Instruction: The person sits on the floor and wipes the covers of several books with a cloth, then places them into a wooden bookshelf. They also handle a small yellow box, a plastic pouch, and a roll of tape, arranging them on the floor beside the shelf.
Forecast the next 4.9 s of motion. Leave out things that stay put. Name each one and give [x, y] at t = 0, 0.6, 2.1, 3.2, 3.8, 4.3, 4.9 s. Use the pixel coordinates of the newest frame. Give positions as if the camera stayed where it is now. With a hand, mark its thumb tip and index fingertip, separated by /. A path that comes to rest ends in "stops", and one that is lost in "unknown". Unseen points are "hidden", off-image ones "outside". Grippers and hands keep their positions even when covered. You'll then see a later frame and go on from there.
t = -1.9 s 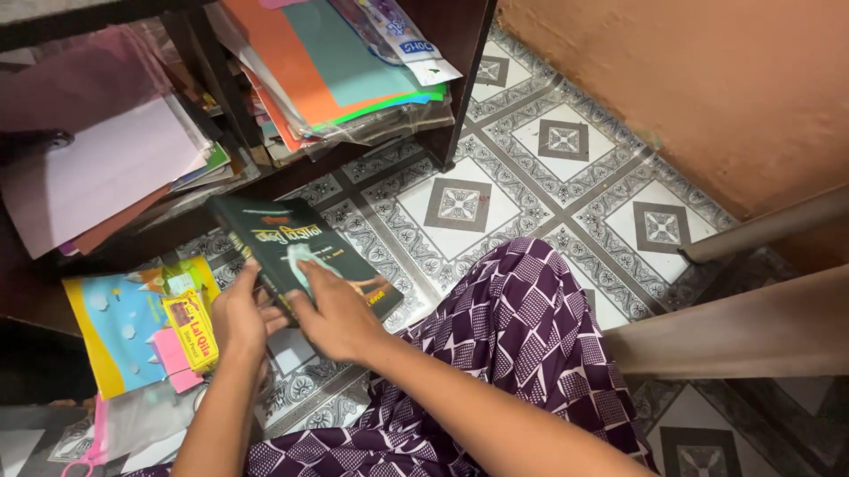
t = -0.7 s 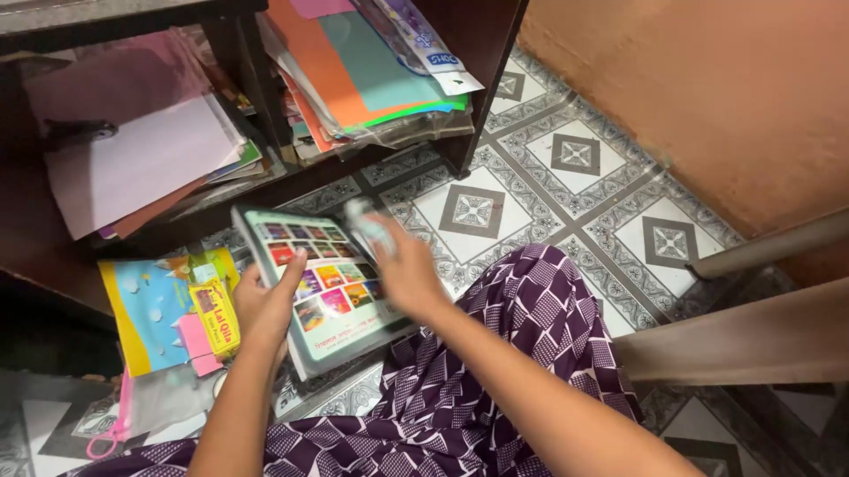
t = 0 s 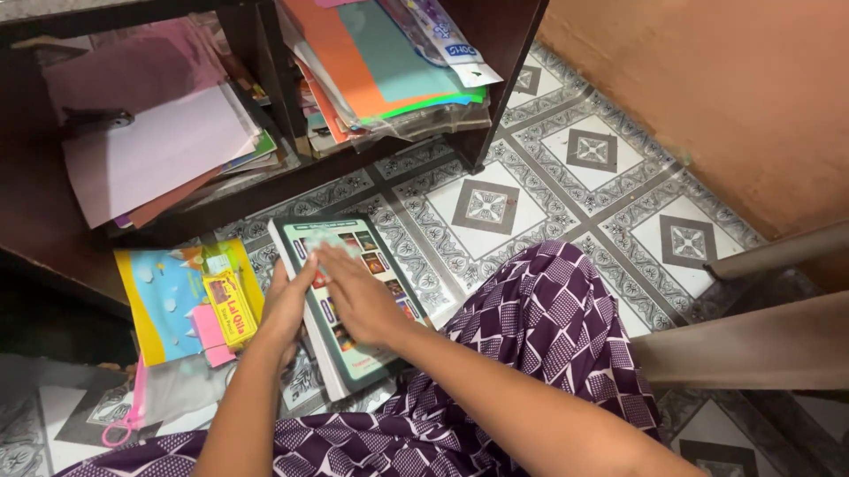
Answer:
dark green textbook: [348, 302] [331, 283] [316, 282] [329, 320] stops
pale green cloth: [334, 252] [332, 188] [363, 219] [339, 254] [330, 252] [322, 241] [340, 257]
left hand: [313, 258]/[309, 254] [292, 248]/[295, 235] [264, 241]/[270, 229] [295, 291]/[272, 289] [329, 240]/[331, 246] [311, 238]/[320, 242] [292, 234]/[305, 250]
right hand: [332, 278]/[325, 245] [323, 217]/[314, 179] [372, 207]/[373, 177] [351, 244]/[361, 246] [356, 226]/[369, 217] [326, 262]/[339, 230] [362, 239]/[348, 242]

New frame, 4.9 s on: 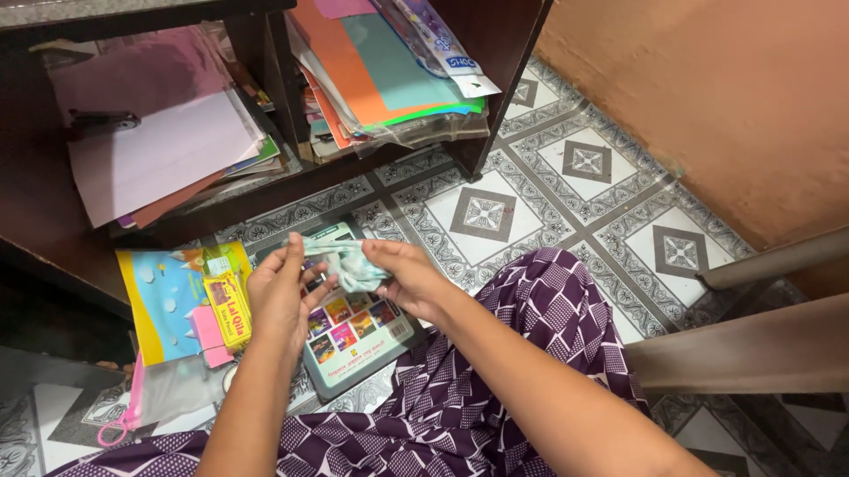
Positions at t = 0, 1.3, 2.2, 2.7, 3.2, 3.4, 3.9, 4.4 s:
dark green textbook: [342, 315] [342, 315] [342, 315] [342, 315] [331, 302] [322, 308] [340, 313] [342, 295]
pale green cloth: [345, 261] [350, 266] [337, 279] [344, 269] [344, 285] [340, 275] [304, 251] [324, 313]
left hand: [298, 237]/[311, 254] [336, 249]/[328, 243] [276, 253]/[259, 254] [268, 267]/[262, 247] [309, 296]/[274, 299] [307, 301]/[291, 303] [301, 295]/[288, 302] [280, 273]/[290, 293]
right hand: [367, 244]/[353, 247] [354, 229]/[354, 228] [375, 267]/[375, 278] [362, 310]/[360, 302] [330, 331]/[319, 287] [339, 299]/[334, 259] [300, 272]/[292, 237] [312, 360]/[304, 326]

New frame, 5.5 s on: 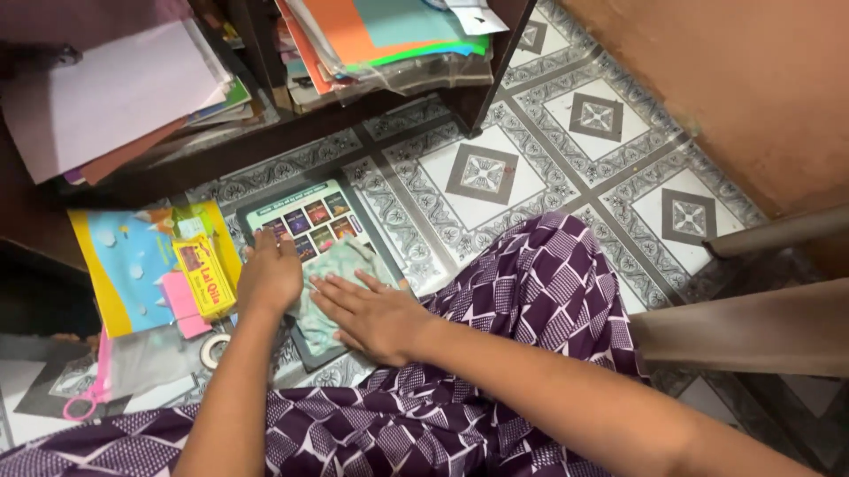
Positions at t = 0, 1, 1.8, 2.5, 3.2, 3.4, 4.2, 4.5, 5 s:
dark green textbook: [322, 265] [320, 259] [326, 256] [333, 256] [325, 227] [309, 275] [315, 253] [313, 258] [263, 228]
pale green cloth: [338, 285] [342, 189] [358, 238] [362, 229] [308, 182] [279, 237] [270, 196] [254, 135] [303, 213]
left hand: [287, 238]/[268, 225] [298, 220]/[244, 226] [352, 266]/[297, 217] [377, 301]/[306, 235] [249, 190]/[312, 184] [228, 203]/[275, 195] [261, 216]/[265, 191] [258, 203]/[278, 194] [254, 224]/[236, 189]
right hand: [334, 332]/[311, 287] [341, 221]/[350, 187] [367, 245]/[380, 228] [364, 212]/[387, 229] [305, 210]/[338, 173] [278, 231]/[294, 196] [298, 219]/[292, 166] [277, 155]/[280, 114] [321, 221]/[324, 189]

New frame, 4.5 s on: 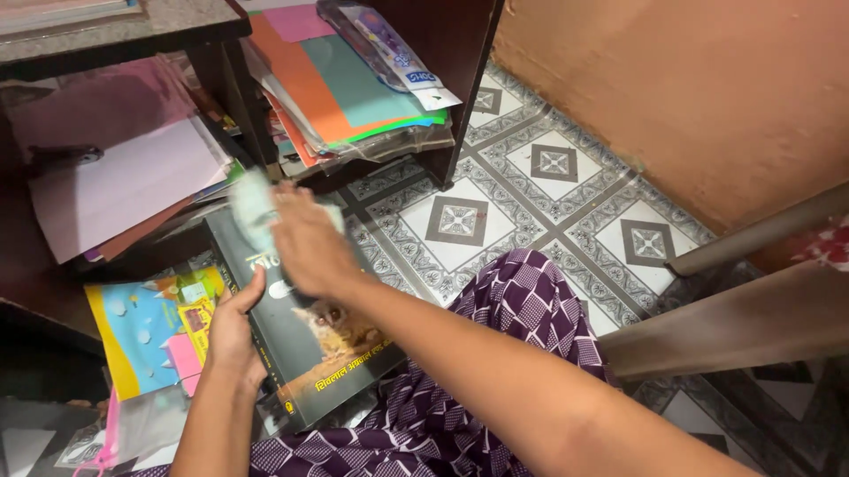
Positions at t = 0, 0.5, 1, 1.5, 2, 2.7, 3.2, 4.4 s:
dark green textbook: [312, 315] [267, 292] [269, 284] [307, 287] [316, 258] [288, 311] [292, 313] [292, 295]
pale green cloth: [256, 209] [297, 274] [346, 270] [391, 266] [316, 206] [311, 256] [326, 293] [223, 263]
left hand: [261, 269]/[278, 259] [257, 287]/[240, 257] [251, 301]/[229, 261] [260, 297]/[277, 274] [284, 271]/[271, 254] [247, 254]/[281, 271] [282, 288]/[269, 278] [236, 263]/[245, 251]
right hand: [277, 225]/[279, 189] [318, 280]/[319, 251] [358, 282]/[353, 272] [329, 241]/[333, 248] [297, 235]/[321, 198] [315, 243]/[303, 233] [318, 273]/[333, 249] [270, 290]/[267, 235]

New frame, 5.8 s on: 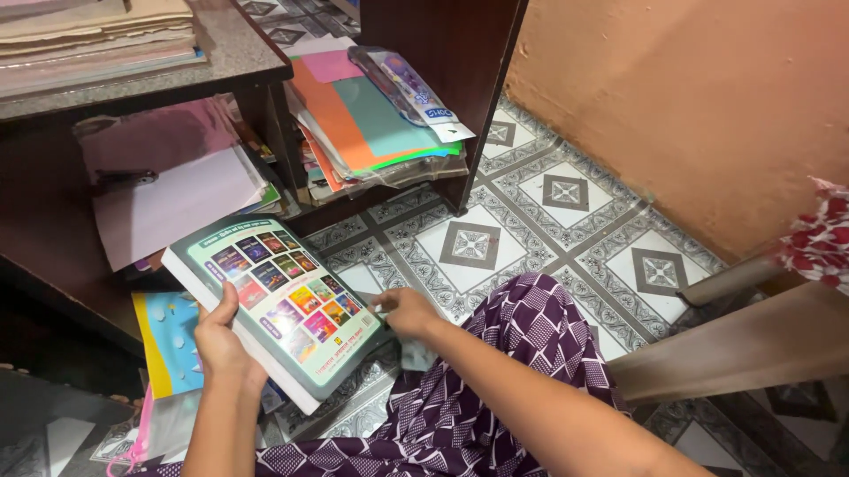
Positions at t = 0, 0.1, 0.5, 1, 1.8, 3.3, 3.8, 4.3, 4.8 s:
dark green textbook: [276, 307] [271, 306] [265, 293] [239, 281] [288, 264] outside outside outside outside
left hand: [227, 283]/[228, 262] [227, 282]/[228, 262] [241, 273]/[238, 255] [269, 282]/[248, 256] [265, 265]/[238, 251] outside [148, 0]/outside [126, 14]/[88, 8] outside
right hand: [388, 317]/[371, 302] [381, 303]/[376, 292] [269, 381]/[285, 274] [291, 340]/[286, 281] [342, 253]/[330, 241] outside outside outside outside

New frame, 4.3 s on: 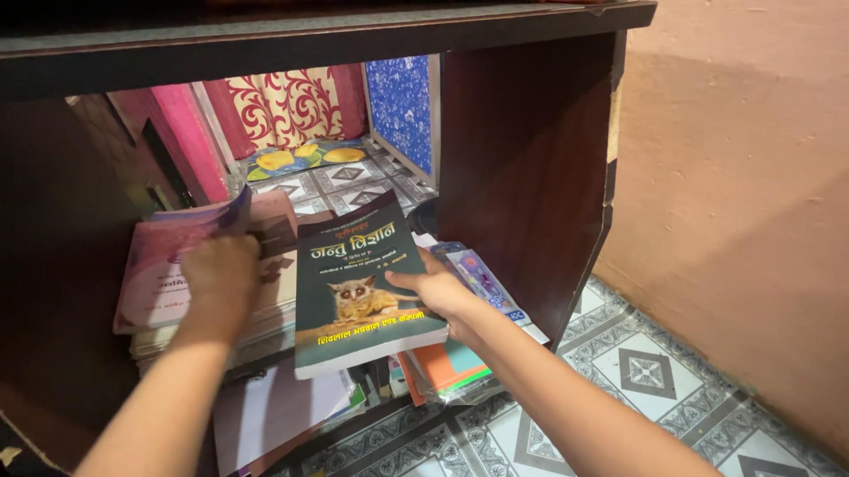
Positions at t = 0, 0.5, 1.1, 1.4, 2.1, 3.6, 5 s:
dark green textbook: [363, 288] [320, 267] [262, 288] [261, 293] [195, 317] stops
left hand: [273, 269]/[247, 265] [203, 254]/[215, 169] [258, 268]/[247, 218] [252, 285]/[240, 249] [245, 283]/[198, 264] [233, 329]/[193, 290] [274, 475]/[237, 379]
right hand: [387, 276]/[394, 251] [351, 250]/[349, 229] [267, 244]/[252, 232] [263, 246]/[255, 246] [281, 281]/[280, 256] [264, 336]/[279, 280] [321, 430]/[328, 343]

